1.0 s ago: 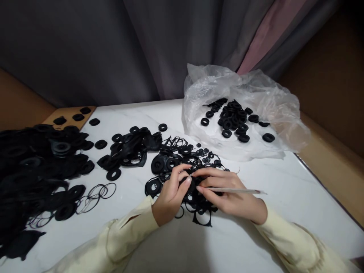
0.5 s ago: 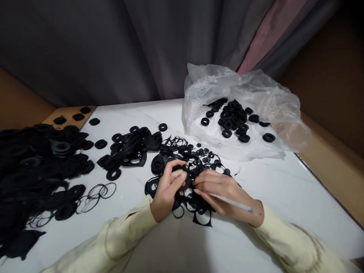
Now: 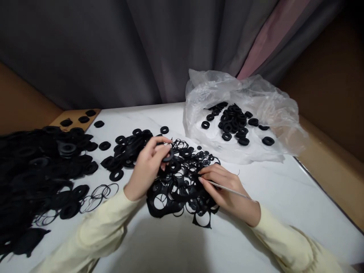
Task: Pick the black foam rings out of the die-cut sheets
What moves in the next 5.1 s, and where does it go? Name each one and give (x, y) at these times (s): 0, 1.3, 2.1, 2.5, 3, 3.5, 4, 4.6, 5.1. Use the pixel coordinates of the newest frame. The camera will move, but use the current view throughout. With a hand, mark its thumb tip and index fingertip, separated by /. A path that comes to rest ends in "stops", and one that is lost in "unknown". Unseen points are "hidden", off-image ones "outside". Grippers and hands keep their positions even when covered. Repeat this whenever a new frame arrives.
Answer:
white craft knife: (229, 190) (257, 174) (257, 189) (223, 206) (228, 186) (254, 209) (261, 174) (227, 169) (226, 166)
black foam ring: (167, 155) (173, 136) stops
black foam ring: hidden hidden (167, 181) (173, 179) (165, 182) (152, 186) (185, 169) stops
black die-cut foam sheet: (165, 200) (165, 200) (170, 207) (175, 210) (176, 205) (181, 207) stops
left hand: (170, 145)/(172, 144) (172, 173)/(183, 163) (181, 184)/(182, 174) (188, 182)/(185, 164) (181, 184)/(175, 184) (167, 180)/(157, 188) (192, 163)/(188, 170) (186, 164)/(185, 171) (188, 167)/(187, 171)
right hand: (205, 181)/(201, 186) (223, 160)/(220, 166) (221, 168)/(216, 172) (199, 193)/(197, 201) (214, 172)/(210, 178) (216, 184)/(211, 186) (221, 161)/(218, 166) (206, 165)/(200, 167) (208, 163)/(202, 169)

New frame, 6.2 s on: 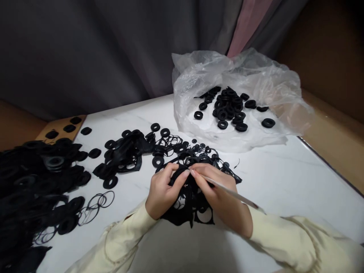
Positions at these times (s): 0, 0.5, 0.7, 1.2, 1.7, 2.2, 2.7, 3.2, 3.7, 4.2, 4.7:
white craft knife: (225, 189) (215, 213) (211, 225) (216, 215) (216, 204) (217, 203) (217, 198) (219, 197) (218, 192) (219, 189) (226, 193)
black foam ring: (181, 175) (182, 176) (181, 177) (180, 177) (184, 178) (178, 188) (177, 187) (180, 191) (175, 195) (135, 158) (156, 169)
left hand: (185, 171)/(182, 175) (186, 175)/(183, 175) (185, 175)/(182, 176) (182, 175)/(182, 174) (185, 173)/(191, 172) (190, 202)/(193, 192) (199, 191)/(186, 197) (187, 198)/(197, 171) (175, 203)/(197, 167) (143, 165)/(156, 150) (166, 171)/(169, 156)
right hand: (197, 176)/(186, 179) (196, 185)/(185, 184) (196, 187)/(186, 184) (193, 182)/(188, 178) (196, 177)/(190, 173) (198, 175)/(192, 172) (198, 174)/(192, 170) (199, 171)/(194, 168) (201, 170)/(194, 164) (201, 169)/(195, 165) (204, 171)/(197, 168)

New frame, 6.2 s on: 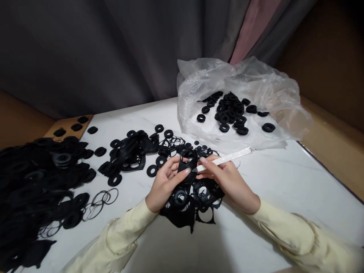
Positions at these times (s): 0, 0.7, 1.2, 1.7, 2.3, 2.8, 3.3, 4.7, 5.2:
white craft knife: (222, 160) (224, 159) (232, 161) (230, 182) (225, 209) (229, 192) (231, 201) (230, 187) (236, 160)
black foam ring: (185, 171) (186, 171) (188, 169) (184, 177) (184, 179) (185, 174) (185, 174) (156, 179) (159, 165)
left hand: (189, 170)/(187, 161) (190, 169)/(181, 161) (181, 163)/(176, 166) (190, 173)/(187, 183) (188, 179)/(189, 183) (188, 172)/(190, 174) (185, 174)/(191, 168) (164, 182)/(188, 165) (172, 172)/(175, 161)
right hand: (202, 159)/(199, 167) (203, 159)/(203, 171) (205, 159)/(202, 169) (200, 174)/(193, 178) (196, 183)/(190, 190) (201, 177)/(195, 182) (201, 179)/(194, 182) (207, 169)/(199, 170) (207, 158)/(205, 164)

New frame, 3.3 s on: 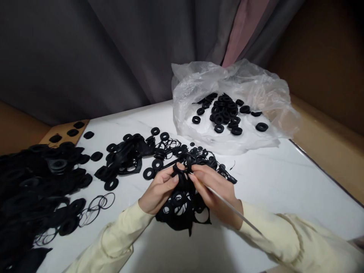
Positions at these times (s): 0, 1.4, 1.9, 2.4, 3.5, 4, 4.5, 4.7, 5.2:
white craft knife: (224, 201) (224, 188) (228, 161) (228, 152) (227, 162) (230, 165) (225, 180) (227, 187) (222, 204)
black foam ring: (180, 176) (151, 183) (155, 168) stops
black foam ring: hidden hidden hidden (183, 183) (183, 172) (184, 172) (186, 173) (183, 175) (182, 179)
left hand: (180, 176)/(186, 170) (159, 185)/(183, 167) (168, 175)/(171, 163) (183, 187)/(187, 187) (185, 174)/(187, 165) (186, 174)/(187, 169) (188, 176)/(190, 169) (186, 175)/(193, 172) (188, 186)/(192, 182)
right hand: (195, 180)/(188, 184) (201, 170)/(194, 172) (201, 160)/(199, 165) (208, 150)/(207, 163) (200, 163)/(196, 170) (200, 165)/(196, 172) (199, 172)/(193, 177) (198, 173)/(193, 179) (196, 179)/(190, 183)

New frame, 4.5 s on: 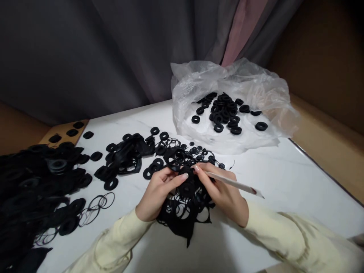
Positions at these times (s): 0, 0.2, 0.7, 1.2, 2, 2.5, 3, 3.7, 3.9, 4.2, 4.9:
white craft knife: (225, 180) (226, 186) (221, 203) (216, 204) (218, 196) (221, 197) (233, 190) (223, 215) (222, 222) (214, 234) (216, 211)
black foam ring: (185, 173) (183, 175) (182, 179) (181, 185) (179, 191) (179, 191) (175, 188) (174, 190) (175, 189) (175, 190) (177, 191)
left hand: (187, 175)/(189, 169) (185, 175)/(193, 171) (187, 186)/(192, 182) (191, 193)/(183, 192) (186, 208)/(201, 183) (183, 210)/(200, 172) (173, 204)/(190, 177) (177, 204)/(192, 179) (178, 204)/(193, 176) (179, 207)/(197, 173) (185, 210)/(194, 189)
right hand: (199, 172)/(193, 176) (198, 173)/(192, 179) (196, 178)/(189, 182) (195, 179)/(192, 186) (197, 176)/(192, 181) (198, 174)/(193, 179) (194, 181)/(190, 187) (188, 199)/(188, 201) (188, 196)/(186, 198) (188, 194)/(184, 197) (189, 189)/(184, 193)

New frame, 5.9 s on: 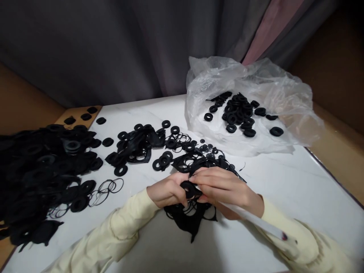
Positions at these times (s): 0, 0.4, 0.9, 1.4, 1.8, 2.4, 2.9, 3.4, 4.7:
white craft knife: (241, 212) (239, 213) (234, 220) (243, 200) (250, 176) (239, 158) (236, 150) (237, 155) (228, 155)
black foam ring: (189, 189) (189, 188) (189, 190) (192, 195) (154, 165) (166, 159) (155, 150) stops
small black die-cut foam piece: hidden hidden hidden (199, 179) (209, 174) (209, 172) (203, 171) (199, 164) (195, 168)
left hand: (189, 208)/(203, 187) (188, 209)/(204, 188) (190, 208)/(200, 193) (195, 210)/(204, 163) (158, 177)/(183, 166) (161, 163)/(172, 157) (207, 174)/(203, 172) (201, 164)/(197, 163) (199, 164)/(196, 168)
right hand: (203, 200)/(198, 197) (200, 199)/(196, 196) (198, 191)/(191, 190) (209, 179)/(199, 174) (216, 163)/(210, 164) (216, 155)/(209, 160) (221, 146)/(219, 156) (215, 150)/(208, 157) (209, 156)/(204, 165)

